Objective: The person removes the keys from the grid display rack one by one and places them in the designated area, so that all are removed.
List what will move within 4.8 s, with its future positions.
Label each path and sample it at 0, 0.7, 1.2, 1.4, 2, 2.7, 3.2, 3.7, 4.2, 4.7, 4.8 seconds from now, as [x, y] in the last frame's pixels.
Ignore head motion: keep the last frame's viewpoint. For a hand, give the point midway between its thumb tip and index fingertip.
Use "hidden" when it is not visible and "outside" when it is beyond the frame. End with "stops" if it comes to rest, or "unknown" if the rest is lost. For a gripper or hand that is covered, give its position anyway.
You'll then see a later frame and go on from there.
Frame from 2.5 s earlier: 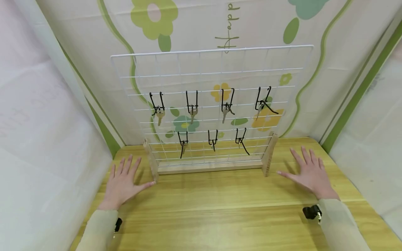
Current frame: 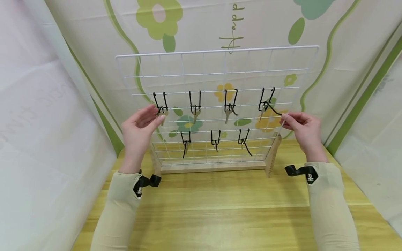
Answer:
silver key: [165, 114] [166, 117] [164, 117] [162, 118] [163, 129] [232, 189] [247, 189] [259, 186] stops
left hand: [158, 110] [162, 112] [160, 111] [156, 111] [156, 123] [230, 184] [243, 184] [256, 181] stops

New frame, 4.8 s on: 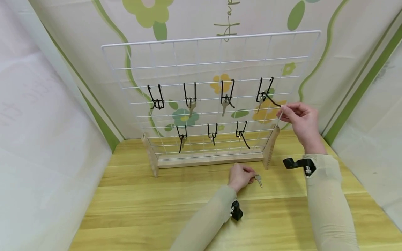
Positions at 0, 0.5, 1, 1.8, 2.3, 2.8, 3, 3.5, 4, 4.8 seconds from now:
left hand: [257, 176] [249, 166] [230, 161] [197, 128] [192, 119] [186, 109] [187, 106] [190, 106] [189, 102] [188, 107]

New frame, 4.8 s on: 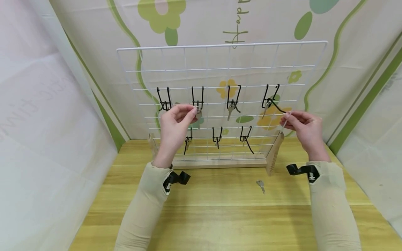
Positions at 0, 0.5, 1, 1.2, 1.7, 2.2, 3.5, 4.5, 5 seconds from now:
silver key: [198, 114] [198, 121] [205, 135] [214, 147] [232, 173] [241, 183] [250, 188] stops
left hand: [195, 110] [193, 113] [201, 129] [210, 140] [231, 167] [239, 177] [249, 185] [246, 186] [243, 177]

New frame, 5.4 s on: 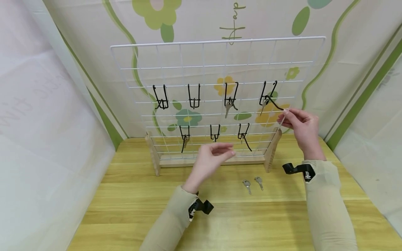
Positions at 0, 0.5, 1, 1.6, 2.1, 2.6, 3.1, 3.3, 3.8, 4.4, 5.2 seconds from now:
silver key: [228, 107] [228, 107] [228, 107] [230, 107] [231, 107] [234, 108] [236, 114] [237, 118] [240, 135] [231, 168] [236, 187]
left hand: [235, 150] [226, 120] [226, 110] [231, 104] [232, 102] [232, 103] [232, 107] [233, 109] [237, 127] [230, 163] [235, 182]

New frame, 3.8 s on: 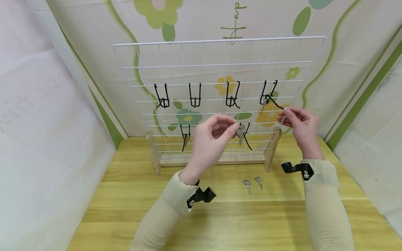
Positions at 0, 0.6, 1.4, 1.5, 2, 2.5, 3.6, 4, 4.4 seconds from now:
silver key: [241, 134] [231, 167] [236, 186] stops
left hand: [238, 125] [230, 162] [235, 181] [235, 182] [236, 184] [236, 184] [235, 163] [247, 140] [266, 116]

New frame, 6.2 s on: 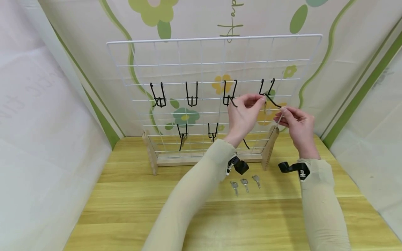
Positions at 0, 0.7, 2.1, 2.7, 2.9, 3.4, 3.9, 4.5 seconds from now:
silver key: [265, 104] [273, 111] [259, 154] [231, 182] [227, 186] [225, 188] stops
left hand: [267, 97] [271, 102] [261, 151] [230, 176] [227, 181] [224, 184] stops

